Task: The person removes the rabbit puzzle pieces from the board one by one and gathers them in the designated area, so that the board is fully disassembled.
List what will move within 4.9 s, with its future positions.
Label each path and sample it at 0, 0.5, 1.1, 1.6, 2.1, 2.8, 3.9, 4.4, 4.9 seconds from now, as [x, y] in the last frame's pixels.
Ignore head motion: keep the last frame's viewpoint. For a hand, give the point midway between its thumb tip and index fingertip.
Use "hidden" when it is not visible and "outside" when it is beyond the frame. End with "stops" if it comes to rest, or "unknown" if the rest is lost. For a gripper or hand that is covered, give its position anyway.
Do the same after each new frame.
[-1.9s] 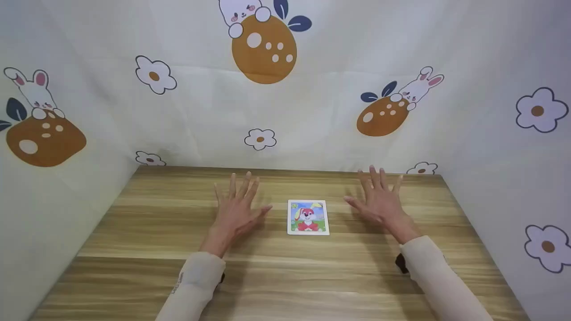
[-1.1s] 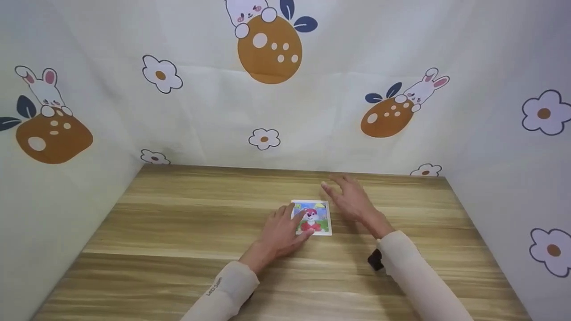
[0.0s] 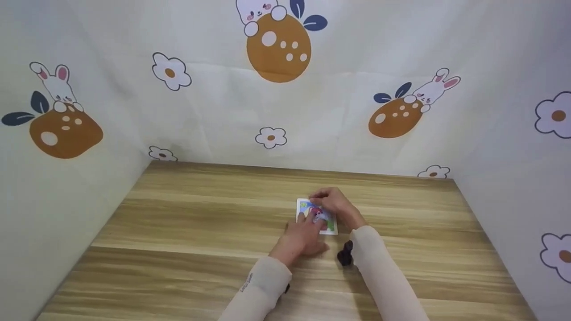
blue and green corner puzzle piece: [305, 206] [305, 206] [305, 206] [305, 206] [305, 205] [306, 203] [346, 198] [350, 205] [350, 206]
right hand: [307, 202] [307, 204] [306, 204] [305, 203] [305, 201] [306, 201] [348, 195] [350, 202] [349, 201]

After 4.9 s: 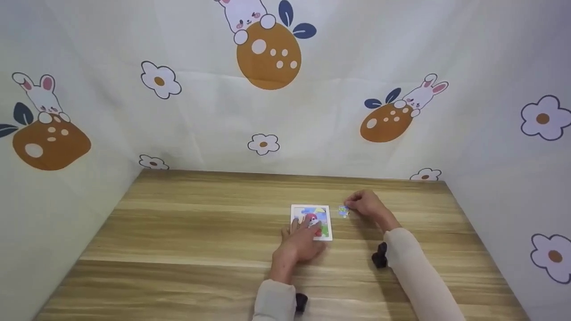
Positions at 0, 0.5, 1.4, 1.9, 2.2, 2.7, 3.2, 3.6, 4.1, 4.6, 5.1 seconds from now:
blue puzzle piece with red rabbit forehead: [310, 212] [310, 212] [310, 212] [309, 212] [308, 211] [309, 211] [326, 203] [345, 204] [356, 208] stops
left hand: [320, 235] [329, 238] [328, 243] stops
right hand: [343, 205] [328, 200] [304, 210] [304, 214] [305, 214] [304, 210] [321, 199] [341, 200] [353, 205] [354, 209] [355, 210]

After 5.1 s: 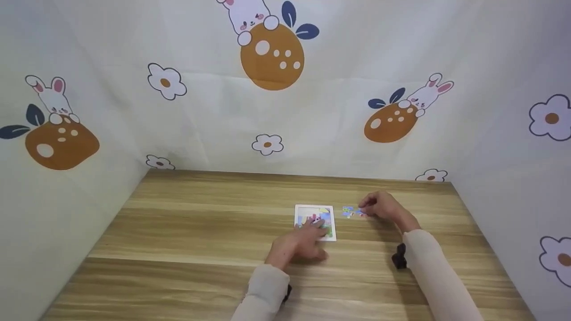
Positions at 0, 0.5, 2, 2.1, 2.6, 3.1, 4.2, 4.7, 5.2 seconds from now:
blue and yellow corner puzzle piece: [325, 212] [325, 212] [325, 213] [325, 213] [330, 208] [354, 203] [380, 212] stops
right hand: [359, 211] [344, 205] [320, 218] [320, 217] [328, 206] [352, 200] [376, 210] [372, 206] [350, 200]

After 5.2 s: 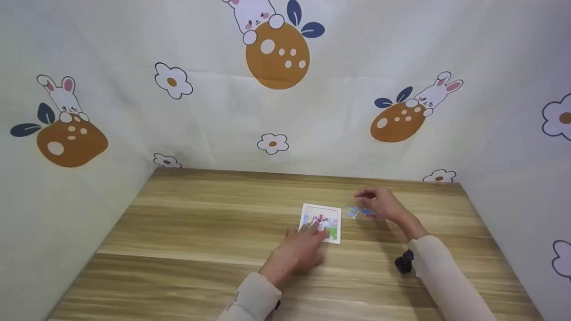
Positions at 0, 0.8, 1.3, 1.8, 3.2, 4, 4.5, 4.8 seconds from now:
blue puzzle piece with rabbit ear: [308, 219] [308, 219] [308, 219] [308, 221] [311, 218] [345, 210] [354, 216] [355, 222]
right hand: [355, 200] [315, 209] [310, 214] [308, 219] [309, 216] [344, 207] [354, 215] [354, 221]

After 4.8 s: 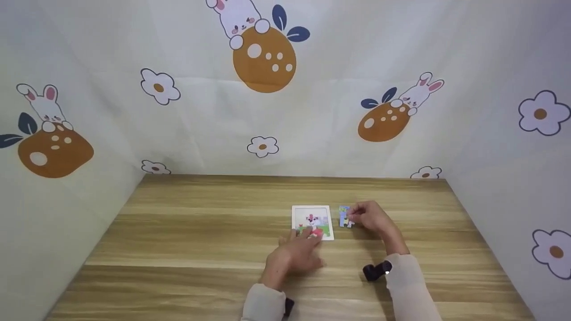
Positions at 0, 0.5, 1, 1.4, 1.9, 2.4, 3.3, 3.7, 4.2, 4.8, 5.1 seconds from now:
rabbit face puzzle piece: [313, 222] [313, 222] [313, 222] [313, 222] [313, 222] [313, 222] [315, 223] [315, 223] [314, 221] [336, 215] [351, 218]
right hand: [345, 220] [343, 226] [341, 220] [332, 214] [323, 214] [310, 217] [311, 218] [311, 218] [309, 215] [333, 209] [349, 211]

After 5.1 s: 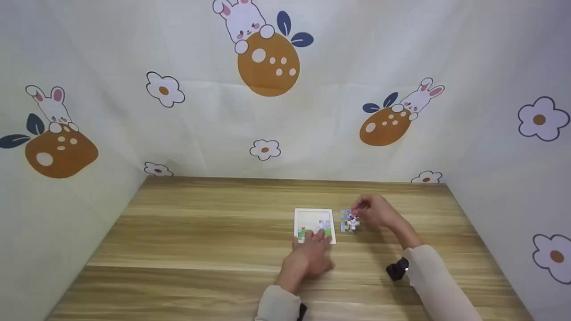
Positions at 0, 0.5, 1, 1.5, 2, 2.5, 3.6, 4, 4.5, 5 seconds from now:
rabbit face puzzle piece: [352, 221] [364, 228] stops
light blue and white edge puzzle piece: [325, 225] [325, 225] [325, 225] [325, 225] [325, 225] [325, 225] [324, 224] [328, 218] [347, 217] [370, 223]
right hand: [350, 214] [360, 223] [360, 230] [359, 228] [353, 224] [329, 221] [327, 224] [330, 216] [350, 218] [373, 222]

